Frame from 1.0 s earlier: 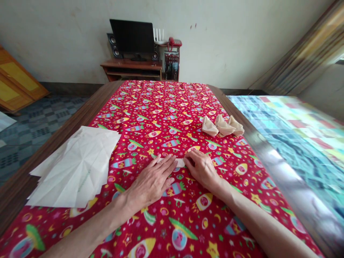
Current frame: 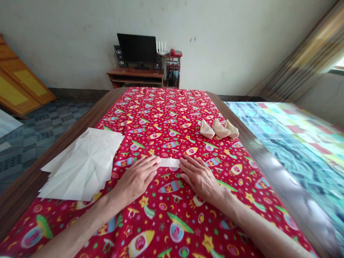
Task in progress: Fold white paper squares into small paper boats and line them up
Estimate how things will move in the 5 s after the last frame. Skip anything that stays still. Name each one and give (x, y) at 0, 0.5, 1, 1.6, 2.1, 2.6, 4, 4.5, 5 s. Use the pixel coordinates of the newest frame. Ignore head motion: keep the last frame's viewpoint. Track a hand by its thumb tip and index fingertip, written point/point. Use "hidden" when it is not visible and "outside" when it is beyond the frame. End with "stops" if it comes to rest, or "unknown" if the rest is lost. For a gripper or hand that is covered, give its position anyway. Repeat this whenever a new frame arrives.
folded white paper boat: (169, 163) (170, 161) (169, 159) (168, 157) (169, 165) (172, 168) (171, 158) (180, 154) (214, 122)
left hand: (156, 171)/(163, 164) (162, 160)/(166, 152) (163, 153)/(166, 151) (163, 151)/(157, 135) (165, 156)/(167, 147) (169, 161)/(170, 148) (172, 158)/(175, 155) (167, 152)/(170, 147) (170, 157)/(174, 153)
right hand: (181, 173)/(177, 165) (179, 163)/(181, 163) (175, 166)/(175, 165) (177, 161)/(174, 165) (177, 159)/(176, 161) (179, 163)/(180, 169) (173, 166)/(170, 168) (186, 152)/(183, 153) (217, 118)/(215, 120)

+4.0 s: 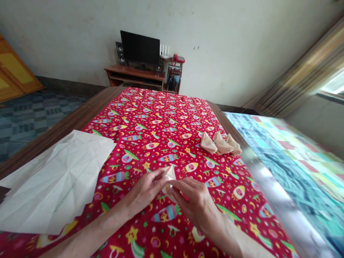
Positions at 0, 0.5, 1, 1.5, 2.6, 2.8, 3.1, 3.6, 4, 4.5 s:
folded white paper boat: (169, 178) (180, 174) (217, 136) (213, 137) (211, 138) (211, 141) (209, 141) stops
cream paper boat: (208, 144) (208, 144) (208, 144) (208, 144) (213, 147) (213, 149) (212, 149) hidden hidden hidden
left hand: (171, 179)/(174, 172) (166, 172)/(168, 162) (169, 177)/(173, 170) (174, 177)/(181, 171) (212, 151)/(215, 152) (211, 150)/(214, 152) (205, 147)/(208, 148) (199, 145)/(207, 143) (201, 146)/(209, 140) (202, 148)/(209, 142)
right hand: (172, 190)/(168, 191) (187, 172)/(184, 173) (220, 133)/(218, 134) (218, 133)/(216, 135) (218, 138)/(215, 140) (216, 139)/(215, 142) (212, 140)/(211, 141) (209, 141)/(210, 144) (207, 142)/(210, 144) (210, 142)/(213, 145)

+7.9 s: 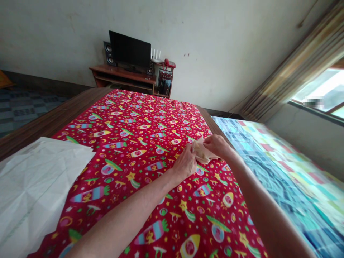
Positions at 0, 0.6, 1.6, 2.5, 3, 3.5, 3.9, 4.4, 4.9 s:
folded white paper boat: (204, 148) (200, 149) (203, 152) (200, 151) (200, 150) (205, 155) (195, 171) (191, 171) (190, 173)
cream paper boat: (200, 155) (203, 157) (207, 158) stops
left hand: (195, 159)/(198, 157) (195, 159)/(199, 158) (200, 166)/(208, 157) (194, 153)/(197, 152) (193, 154)/(197, 152) (190, 152)/(195, 152) (189, 173)/(191, 173) (187, 176)/(187, 174) (187, 180)/(187, 182)
right hand: (206, 144)/(207, 148) (204, 144)/(204, 146) (202, 143)/(202, 143) (204, 149)/(206, 153) (205, 148)/(208, 154) (206, 153)/(203, 159) (193, 169)/(192, 178) (192, 175)/(192, 186) (191, 176)/(194, 189)

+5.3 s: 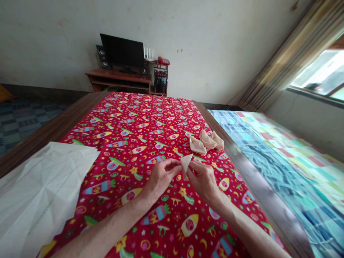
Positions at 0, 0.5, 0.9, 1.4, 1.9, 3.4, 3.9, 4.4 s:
folded white paper boat: (185, 164) (185, 161) (183, 159) (194, 151) (200, 141) (196, 144) stops
left hand: (183, 166)/(184, 164) (183, 167)/(188, 164) (181, 163)/(182, 163) (179, 159)/(183, 153) (192, 141)/(189, 136) (190, 136)/(191, 142) (189, 136)/(191, 142) (189, 143)/(192, 143)
right hand: (185, 167)/(189, 178) (186, 166)/(186, 175) (187, 166)/(182, 172) (198, 149)/(194, 150) (203, 137)/(204, 143) (199, 139)/(201, 144) (189, 136)/(189, 133) unknown

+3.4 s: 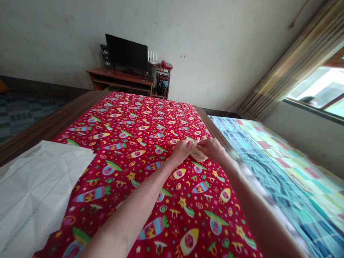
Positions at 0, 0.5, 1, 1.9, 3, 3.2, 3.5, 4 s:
folded white paper boat: (197, 150) (195, 151) (196, 151) (197, 149) (196, 143) stops
left hand: (191, 142)/(192, 148) (191, 142)/(192, 148) (190, 149)/(192, 149) (198, 145)/(195, 146) (190, 142)/(192, 144) (191, 143)/(192, 140) (196, 145)/(194, 141) (200, 152)/(197, 152)
right hand: (200, 146)/(202, 151) (190, 142)/(190, 139) unknown

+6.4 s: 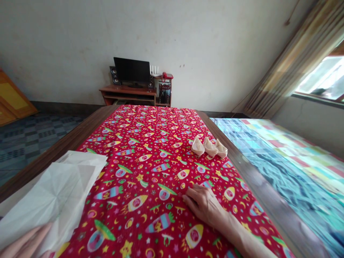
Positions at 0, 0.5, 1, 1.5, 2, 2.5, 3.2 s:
creased white paper square: hidden hidden (131, 183) (157, 178) (161, 181) (165, 187) (166, 177)
right hand: (184, 196)/(190, 203) (184, 196)/(190, 203) (184, 197)/(190, 204) (180, 202)/(173, 188) (181, 199)/(172, 196) (190, 203)/(179, 200) (183, 187)/(189, 196)

